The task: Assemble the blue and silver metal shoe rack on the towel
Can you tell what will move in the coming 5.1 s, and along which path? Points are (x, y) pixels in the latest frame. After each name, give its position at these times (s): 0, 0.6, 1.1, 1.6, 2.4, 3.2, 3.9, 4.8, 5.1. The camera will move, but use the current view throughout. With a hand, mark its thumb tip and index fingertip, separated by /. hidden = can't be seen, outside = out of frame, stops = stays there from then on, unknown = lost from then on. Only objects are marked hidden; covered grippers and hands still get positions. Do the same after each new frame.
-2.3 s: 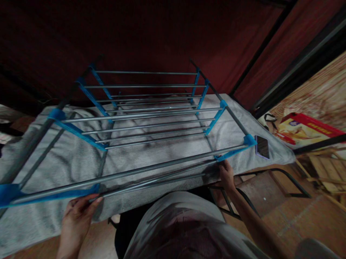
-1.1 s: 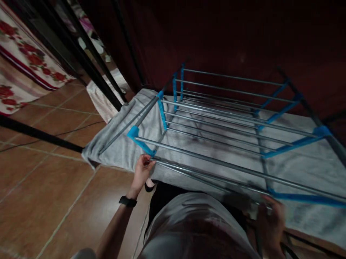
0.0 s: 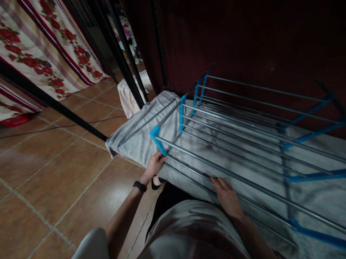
right hand: (217, 187)/(210, 179) (215, 186)/(210, 180) (215, 185)/(209, 179) (211, 184)/(211, 182) (211, 182)/(212, 185) (216, 184)/(218, 184) (218, 186)/(221, 187) (299, 227)/(297, 219) (301, 226)/(298, 218)

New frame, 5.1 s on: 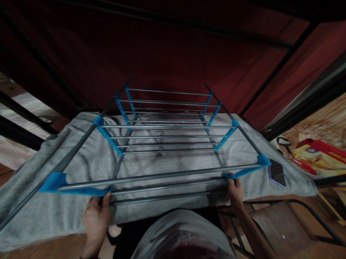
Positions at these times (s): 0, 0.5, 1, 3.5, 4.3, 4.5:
silver metal rod: (172, 196) (172, 196) (177, 205) (171, 192) (173, 195) (176, 194)
left hand: (109, 194)/(108, 198) (110, 195)/(110, 197) (110, 210)/(112, 205) (98, 208)/(95, 208) (106, 209)/(103, 198) (108, 210)/(110, 199)
right hand: (231, 179)/(229, 174) (228, 182)/(229, 177) (220, 208)/(213, 200) (201, 191)/(195, 185) (197, 192)/(191, 185) (198, 191)/(191, 186)

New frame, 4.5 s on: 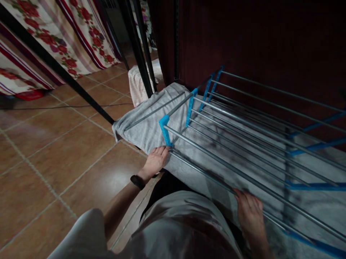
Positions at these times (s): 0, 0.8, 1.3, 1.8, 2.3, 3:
silver metal rod: (224, 186) (225, 185) (224, 184) (222, 183) (221, 182) (216, 180)
left hand: (167, 154)/(170, 148) (167, 155)/(173, 148) (167, 153)/(173, 147) (168, 146)/(168, 140) (169, 147)/(171, 144) (168, 148)/(171, 144)
right hand: (238, 202)/(233, 191) (222, 191)/(218, 179) (212, 178)/(204, 169) (211, 176)/(204, 168) (208, 176)/(205, 169) (176, 153)/(171, 147)

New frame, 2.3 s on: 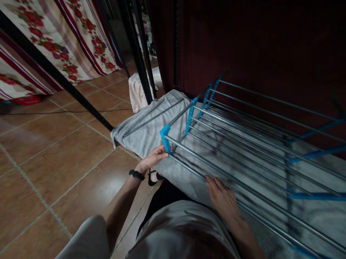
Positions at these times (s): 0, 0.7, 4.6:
right hand: (209, 185)/(206, 177) (176, 161)/(171, 154) (169, 154)/(169, 153)

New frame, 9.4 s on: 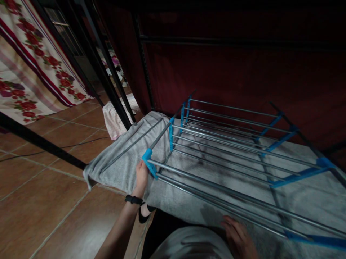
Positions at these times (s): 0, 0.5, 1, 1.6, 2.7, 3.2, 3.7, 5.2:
silver metal rod: (135, 142) (135, 142) (142, 136) (114, 139) (223, 210) (231, 206) (230, 203) (225, 203)
left hand: (145, 159)/(147, 163) (128, 156)/(123, 152) (130, 163)/(128, 163) (120, 197)/(115, 206) (171, 198)/(173, 196) (187, 196)/(187, 197) (192, 196)/(194, 193) (219, 201)/(225, 196)
right hand: (230, 233)/(222, 223) (230, 227)/(222, 217) (229, 226)/(222, 216) (231, 225)/(223, 220) (260, 219)/(248, 215) (275, 217)/(264, 216) (292, 222)/(266, 226) unknown

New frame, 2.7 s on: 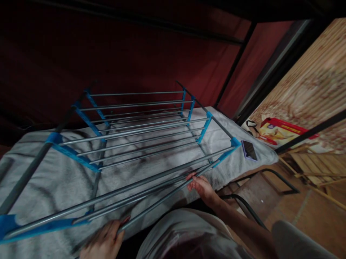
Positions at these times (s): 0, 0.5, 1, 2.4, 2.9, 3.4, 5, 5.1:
silver metal rod: (168, 196) (171, 188) (168, 186) (164, 191) (155, 200) (155, 196) hidden (151, 190)
left hand: (118, 229)/(122, 224) (134, 212)/(138, 211) (140, 206)/(143, 200) (164, 190)/(168, 181) (161, 189)/(164, 184) (165, 202)/(168, 193) (5, 240)/(57, 220) (7, 239)/(58, 219)
right hand: (193, 177)/(188, 180) (200, 168)/(196, 172) (207, 165)/(199, 177) unknown

